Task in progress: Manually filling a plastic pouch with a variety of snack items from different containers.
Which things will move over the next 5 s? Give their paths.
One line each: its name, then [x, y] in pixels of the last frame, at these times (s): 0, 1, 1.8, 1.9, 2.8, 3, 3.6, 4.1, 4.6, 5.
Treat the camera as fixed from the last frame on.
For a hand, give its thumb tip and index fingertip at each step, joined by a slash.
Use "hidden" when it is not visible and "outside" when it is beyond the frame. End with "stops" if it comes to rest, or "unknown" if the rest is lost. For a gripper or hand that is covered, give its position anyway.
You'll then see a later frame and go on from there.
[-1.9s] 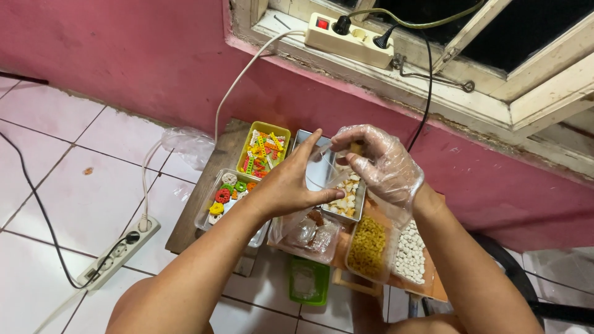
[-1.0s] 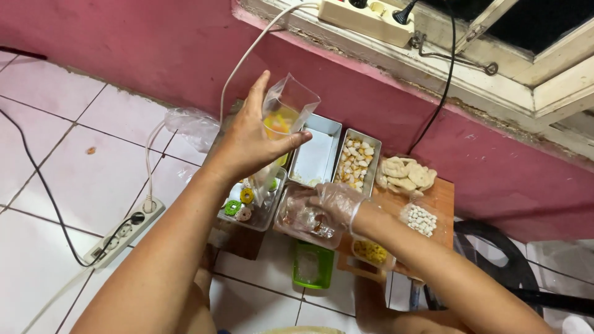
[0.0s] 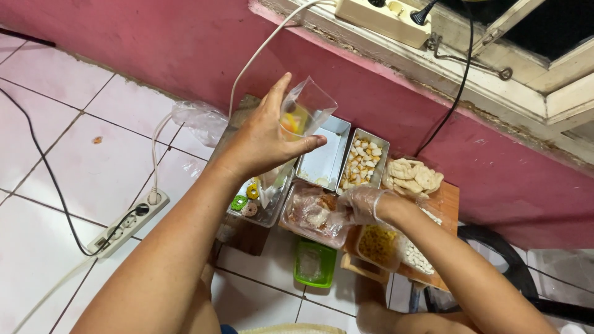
large clear plastic pouch: [297, 123] [301, 129] [303, 132] [303, 132] [307, 140] [308, 154] [326, 197] [336, 201] [337, 208] [330, 218]
small seasoning sachet: hidden hidden [332, 206] [329, 209] [350, 181] [384, 129] [343, 184] hidden hidden hidden
left hand: [321, 146]/[289, 77] [325, 152]/[297, 84] [324, 155]/[299, 89] [323, 155]/[298, 89] [323, 162]/[301, 94] [328, 173]/[309, 105] [348, 211]/[346, 139] [358, 207]/[356, 128] [364, 154]/[355, 157] [333, 168]/[326, 179]
right hand: [351, 223]/[349, 218] [332, 206]/[335, 207] [340, 213]/[341, 217] [335, 229]/[335, 229] [354, 189]/[352, 182] [390, 149]/[395, 136] [358, 179]/[342, 167] [358, 192]/[348, 185] [371, 203]/[361, 193] [374, 199]/[364, 185]

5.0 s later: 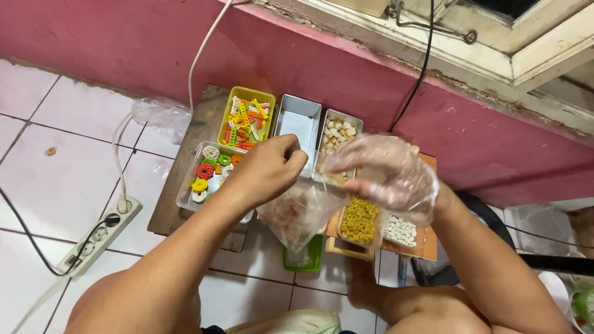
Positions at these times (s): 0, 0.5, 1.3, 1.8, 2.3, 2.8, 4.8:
large clear plastic pouch: [299, 209] [302, 211] [299, 209] [301, 206] [292, 214] [297, 230] [273, 233]
pale flat cracker: hidden [380, 145] [345, 129] [312, 199] [300, 214] [297, 230] [269, 239]
left hand: [298, 155]/[294, 167] [298, 168]/[295, 179] [296, 167]/[293, 177] [294, 163]/[293, 174] [292, 169]/[280, 180] [277, 167]/[263, 169] [286, 181]/[277, 175]
right hand: [339, 185]/[328, 171] [387, 156]/[387, 144] [363, 136]/[363, 126] [339, 176]/[331, 158] [331, 236]/[327, 229] [319, 230]/[322, 230] [290, 248]/[282, 244]

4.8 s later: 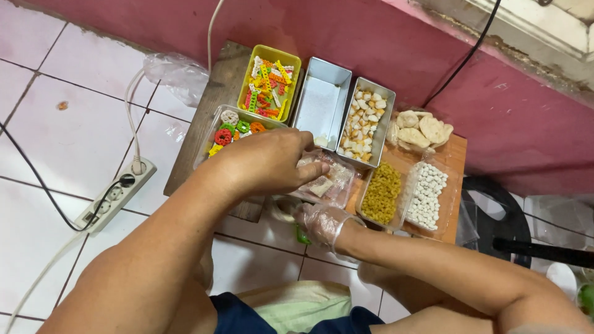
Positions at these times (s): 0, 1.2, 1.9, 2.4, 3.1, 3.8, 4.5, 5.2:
small clear plastic bag: hidden hidden [316, 225] [333, 241] [411, 232] [439, 226] [429, 226] [400, 188]
small clear plastic bag: hidden hidden hidden hidden hidden hidden [462, 246] [331, 259]
left hand: [321, 162]/[306, 152] [318, 167]/[302, 152] [337, 170]/[322, 150] [363, 202]/[347, 181] [416, 225]/[419, 220] [438, 205]/[438, 198] [437, 208]/[435, 203] [397, 179]/[392, 177]
right hand: [307, 226]/[299, 222] [316, 218]/[320, 218] [324, 230]/[334, 232] [354, 239]/[352, 229] [415, 237]/[421, 212] [447, 224]/[456, 208] [426, 226]/[437, 215] [347, 273]/[336, 249]

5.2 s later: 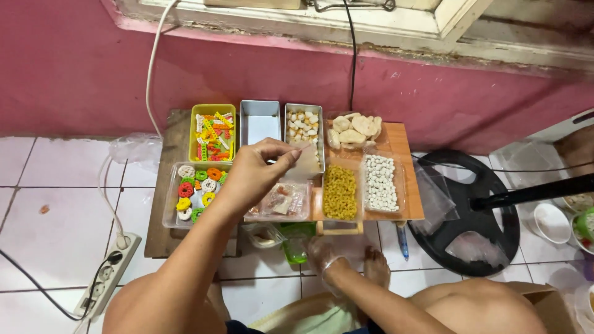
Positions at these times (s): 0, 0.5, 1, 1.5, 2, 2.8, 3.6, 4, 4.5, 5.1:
small clear plastic bag: [303, 162] [301, 182] [294, 171] [295, 170] [305, 173] [349, 179] [344, 178] [342, 185] [341, 184] [331, 185]
left hand: [294, 155]/[296, 157] [297, 170]/[300, 170] [290, 165]/[292, 163] [290, 170]/[292, 155] [296, 165]/[299, 162] [338, 169]/[345, 138] [338, 175]/[346, 147] [340, 179]/[347, 150] [349, 197]/[347, 153] [340, 191]/[342, 174]
right hand: [324, 259]/[309, 242] [335, 194]/[325, 195] [320, 221]/[318, 218] [314, 249]/[315, 246] [340, 197]/[335, 186] [363, 180]/[365, 179] [353, 185]/[356, 183] [350, 188]/[349, 185] [349, 182]/[350, 182] [341, 184]/[342, 193]

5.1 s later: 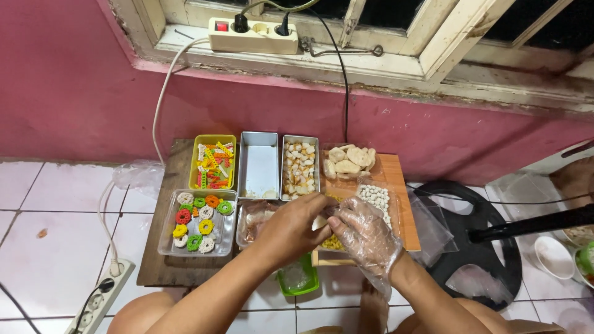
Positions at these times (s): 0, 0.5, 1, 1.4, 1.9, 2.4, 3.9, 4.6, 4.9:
small clear plastic bag: [323, 218] [315, 206] [317, 211] [318, 216] [320, 216] [320, 216] [329, 219] stops
left hand: [331, 225]/[333, 208] [323, 212]/[321, 198] [324, 218]/[321, 201] [323, 223]/[320, 206] [322, 225]/[321, 206] [322, 226]/[322, 208] [328, 228]/[328, 210] stops
right hand: [332, 217]/[334, 226] [352, 192]/[350, 191] [321, 245]/[325, 216] [337, 230]/[331, 222] [343, 215]/[340, 210] [345, 211]/[342, 206] [337, 206]/[341, 199] stops

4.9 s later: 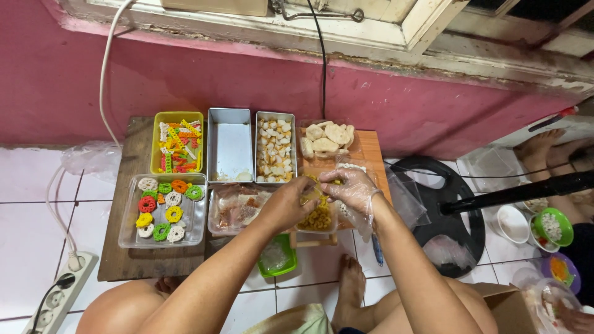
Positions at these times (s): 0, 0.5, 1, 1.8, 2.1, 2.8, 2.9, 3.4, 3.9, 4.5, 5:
small clear plastic bag: [312, 199] [313, 198] [312, 198] [313, 197] [313, 198] [312, 199] [313, 199] [312, 197] [312, 198] [305, 192] [302, 190]
left hand: [313, 206]/[312, 188] [312, 206]/[313, 188] [312, 206]/[312, 187] [314, 205]/[312, 188] [313, 204]/[312, 188] [312, 206]/[311, 188] [312, 206]/[311, 188] [313, 206]/[311, 188] [312, 205]/[310, 188] [308, 195]/[304, 179] [308, 195]/[303, 180]
right hand: [323, 189]/[323, 179] [326, 183]/[325, 177] [331, 190]/[324, 177] [326, 194]/[321, 181] [327, 190]/[321, 179] [329, 193]/[321, 182] [328, 193]/[320, 182] [334, 191]/[319, 176] [327, 189]/[313, 177] [313, 221]/[316, 208] [320, 208]/[314, 200]

